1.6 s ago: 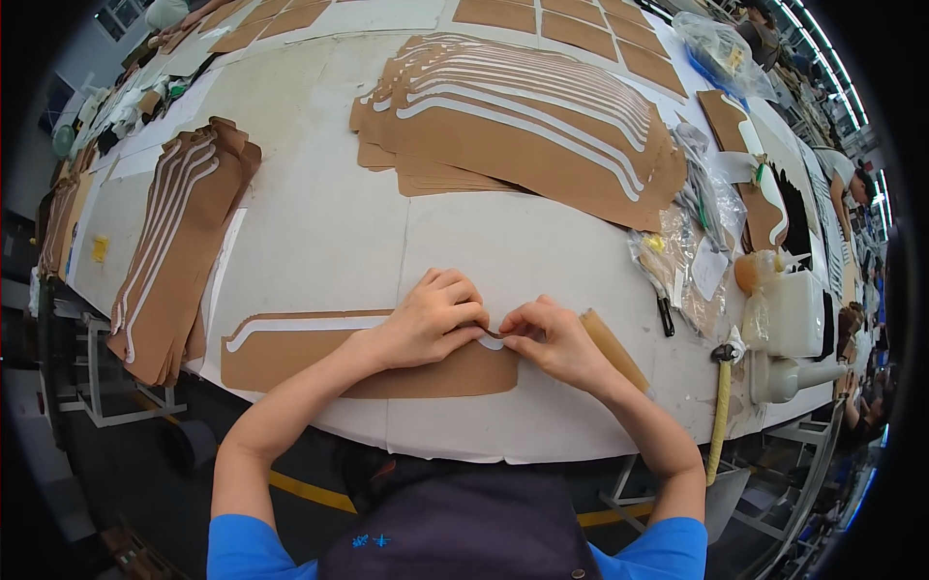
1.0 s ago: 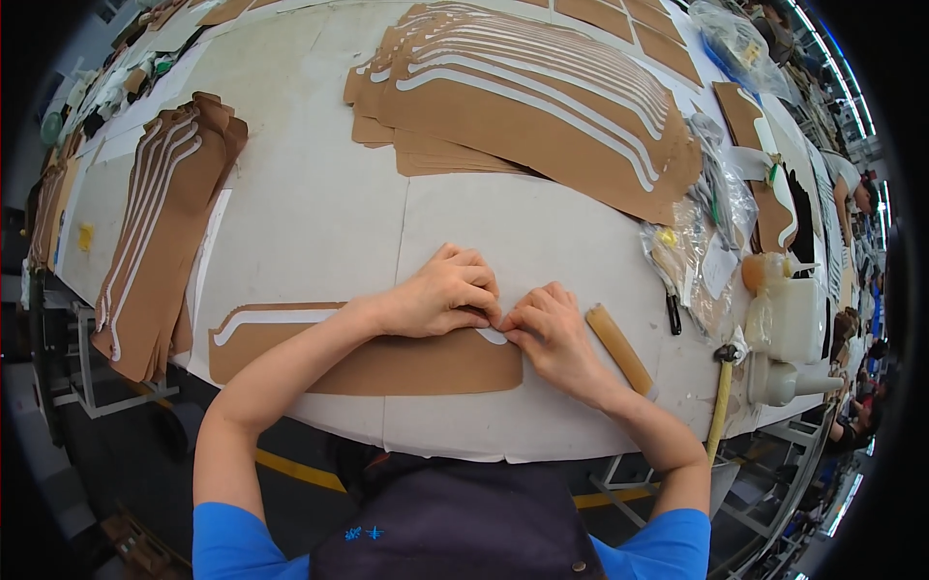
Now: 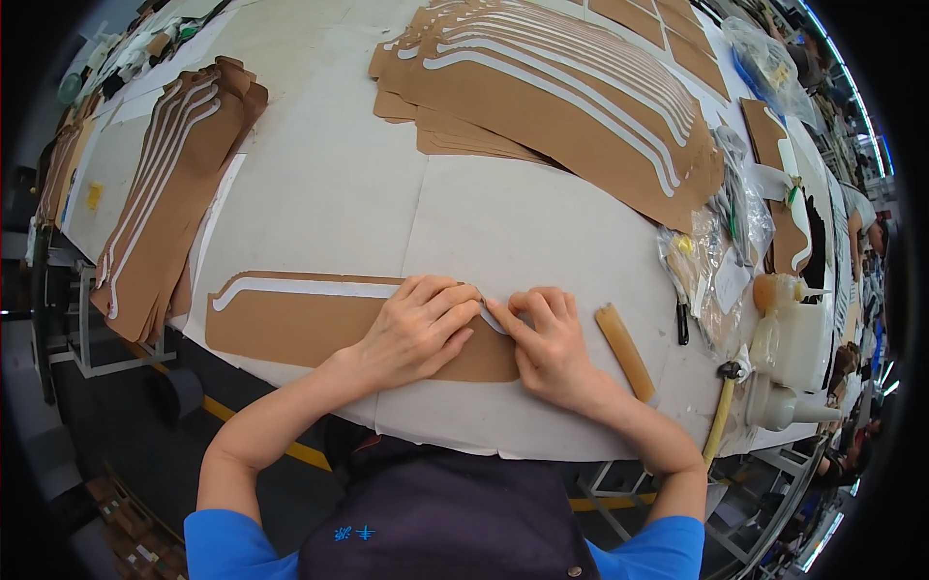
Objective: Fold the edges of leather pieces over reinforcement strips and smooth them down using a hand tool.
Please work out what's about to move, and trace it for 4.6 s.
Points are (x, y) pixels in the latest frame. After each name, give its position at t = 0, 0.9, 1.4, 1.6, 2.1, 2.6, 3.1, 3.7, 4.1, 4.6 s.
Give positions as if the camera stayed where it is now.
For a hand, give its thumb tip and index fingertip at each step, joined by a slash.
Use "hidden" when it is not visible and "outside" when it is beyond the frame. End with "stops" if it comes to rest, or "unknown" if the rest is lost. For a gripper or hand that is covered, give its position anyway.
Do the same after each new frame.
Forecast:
brown leather piece with white strip: (356, 323) (431, 342) (407, 352) (406, 356) (405, 354) (403, 352) (412, 355) (421, 354) (436, 357) (366, 303)
left hand: (463, 331)/(479, 309) (318, 331)/(308, 289) (312, 328)/(297, 316) (321, 336)/(307, 314) (321, 337)/(305, 315) (314, 337)/(303, 308) (315, 340)/(309, 309) (318, 340)/(309, 316) (308, 319)/(306, 306) (333, 266)/(328, 244)
right hand: (523, 341)/(492, 304) (587, 347)/(576, 328) (331, 294)/(331, 291) (336, 297)/(331, 298) (343, 301)/(327, 303) (361, 302)/(314, 310) (364, 290)/(333, 301) (366, 318)/(315, 315) (383, 313)/(331, 301) (627, 352)/(639, 324)

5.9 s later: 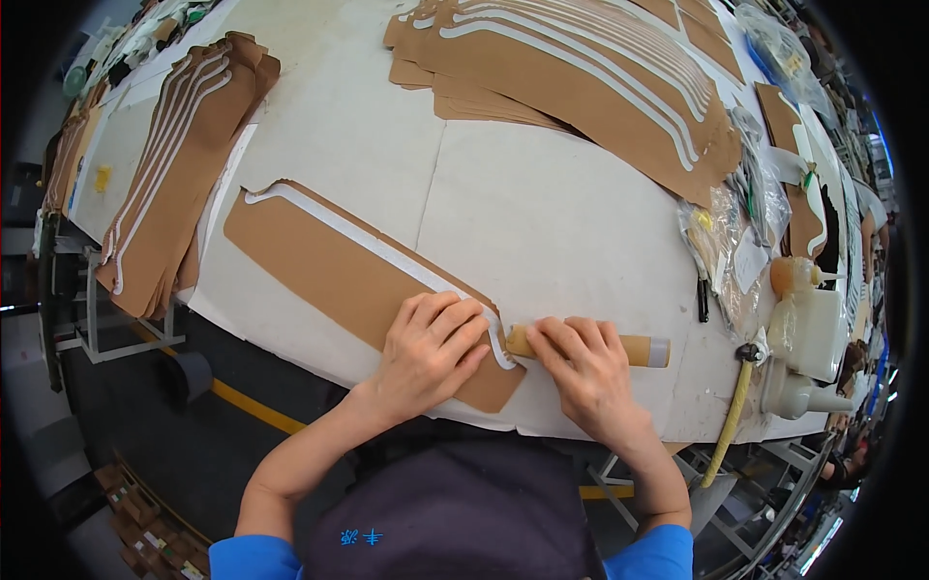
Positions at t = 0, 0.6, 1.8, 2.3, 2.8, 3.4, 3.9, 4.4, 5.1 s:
flat wooden tool with gray end: (589, 347) (579, 347) (570, 288) (553, 261) (527, 243) (494, 216) (452, 193) (419, 174) (488, 205)
left hand: (478, 348)/(484, 323) (474, 364)/(487, 337) (473, 372)/(481, 338) (475, 370)/(468, 329) (457, 355)/(441, 316) (432, 336)/(414, 297) (401, 309)/(385, 276) (368, 285)/(344, 246) (372, 296)/(374, 267)
right hand: (558, 369)/(538, 330) (539, 370)/(523, 336) (533, 339)/(518, 321) (520, 325)/(505, 309) (501, 309)/(480, 296) (479, 284)/(447, 273) (442, 254)/(408, 246) (414, 230)/(376, 226) (419, 301)/(399, 277)

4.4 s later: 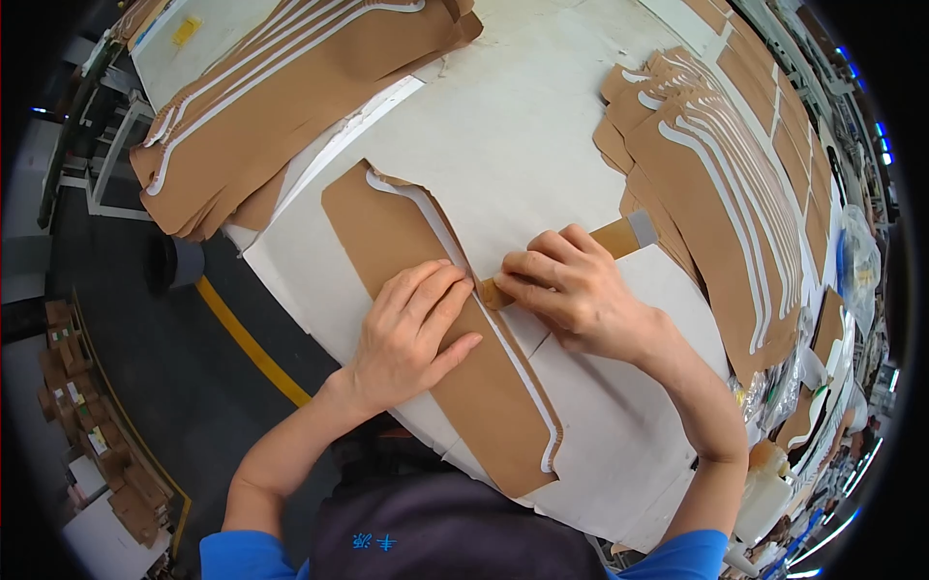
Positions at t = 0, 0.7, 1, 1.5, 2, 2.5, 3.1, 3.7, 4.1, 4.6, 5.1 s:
flat wooden tool with gray end: (573, 258) (614, 324) (614, 324) (614, 324) (614, 324) (609, 324) (612, 386) (603, 323) (615, 404) (614, 368) (606, 343)
left hand: (468, 336)/(468, 290) (462, 342)/(486, 324) (462, 339)/(486, 320) (452, 331)/(490, 315) (460, 347)/(497, 331) (470, 353)/(506, 339) (464, 361)/(503, 342) (474, 371)/(509, 356) (469, 374)/(509, 361) (470, 375)/(507, 362) (471, 374)/(503, 355)
right hand: (539, 307)/(512, 290) (513, 377)/(512, 353) (495, 311)/(510, 312) (522, 302)/(537, 307) (523, 311)/(530, 304) (588, 327)/(591, 295) (558, 382)/(562, 344) (571, 320)/(584, 304) (555, 400)/(567, 349) (567, 387)/(547, 356) (566, 372)/(540, 344)

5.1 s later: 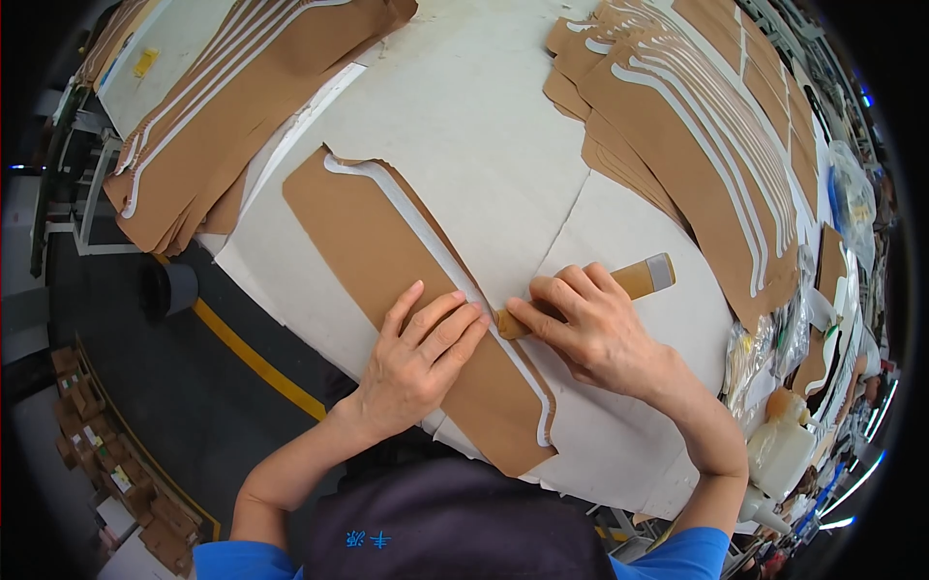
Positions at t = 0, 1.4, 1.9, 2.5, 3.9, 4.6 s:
brown leather piece with white strip: (414, 304) (414, 302) (417, 302) (412, 297) (416, 359) (408, 349)
flat wooden tool with gray end: (588, 296) (551, 234) (529, 204) (502, 170) (490, 186) (456, 157)
left hand: (455, 348)/(484, 324) (444, 312)/(444, 267) (427, 280)/(423, 237) (419, 261)/(406, 212) (427, 313)/(406, 262) (422, 313)/(406, 262)
right hand: (554, 335)/(520, 306) (534, 294)/(481, 256) (518, 266)/(462, 229) (490, 228)/(443, 199) (476, 246)/(430, 228) (451, 222)/(411, 216)

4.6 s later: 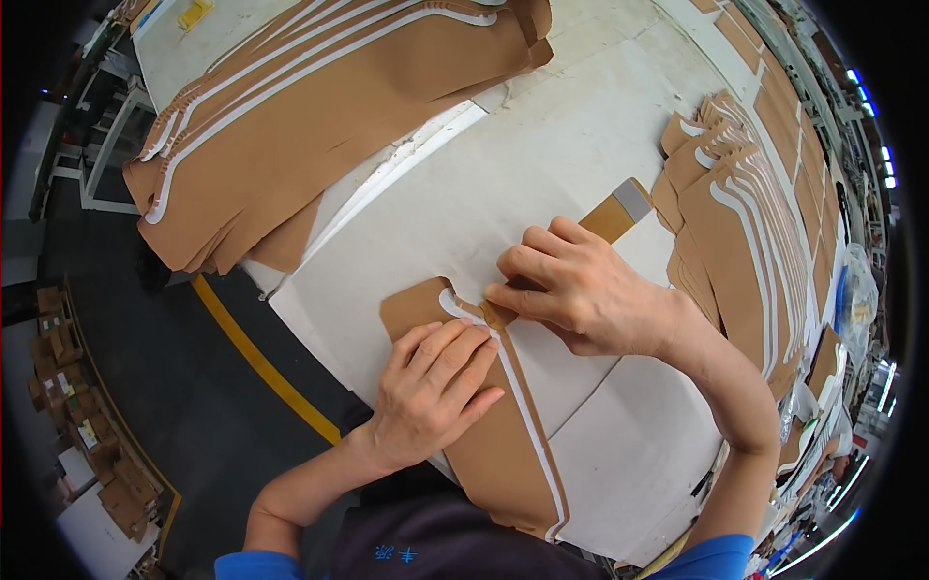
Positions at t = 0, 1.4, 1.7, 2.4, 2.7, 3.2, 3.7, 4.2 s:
brown leather piece with white strip: (482, 431) (493, 430) (494, 428) (307, 94) (338, 79) stops
flat wooden tool with gray end: (570, 257) (555, 447) (637, 456) (674, 499) stops
brown leather piece with white strip: (737, 284) (737, 284) (737, 284) (737, 284) (737, 284) (737, 284) (724, 281) (656, 99)
left hand: (492, 391)/(492, 345) (461, 346)/(472, 320) (476, 351)/(512, 320) (194, 101)/(188, 81) outside unknown
right hand: (541, 311)/(507, 300) (533, 448)/(507, 409) (620, 442)/(631, 412) (665, 446)/(686, 432) (704, 409)/(712, 399) (721, 398)/(726, 393) (749, 387)/(752, 381) (726, 375)/(739, 361)

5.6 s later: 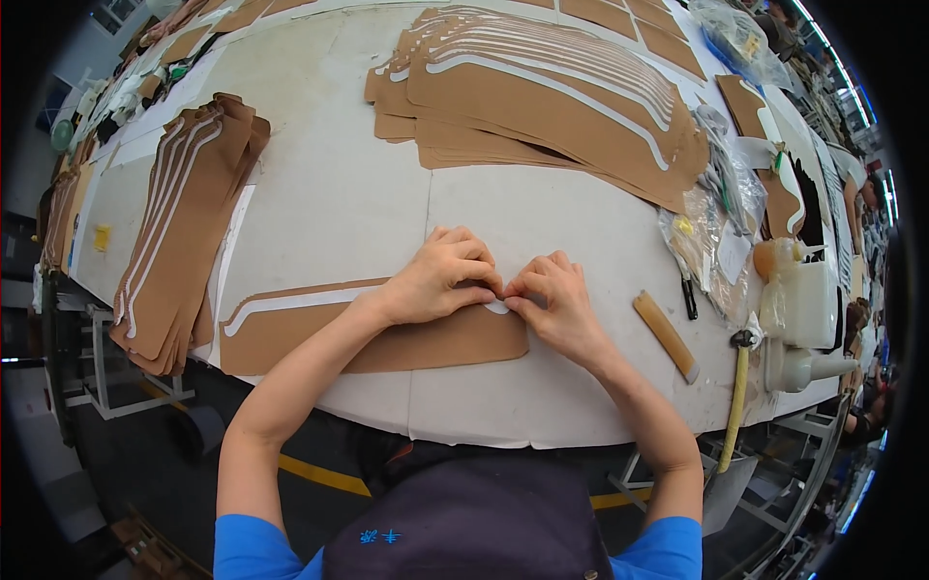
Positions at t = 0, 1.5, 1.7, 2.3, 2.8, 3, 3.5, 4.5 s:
brown leather piece with white strip: (370, 331) (366, 330) (366, 331) (363, 328) (430, 340) (440, 335) (432, 344) (423, 342)
left hand: (488, 301)/(492, 296) (468, 322)/(477, 303) (471, 316)/(479, 292) (459, 324)/(476, 307) (347, 339)/(319, 295) (346, 329)/(324, 299) (325, 346)/(312, 327) (313, 323)/(313, 315)
right hand: (510, 303)/(510, 298) (518, 312)/(496, 291) (514, 312)/(490, 288) (538, 318)/(513, 294) (585, 332)/(571, 320) (384, 297)/(367, 284) (335, 309)/(329, 307) (351, 301)/(330, 306)

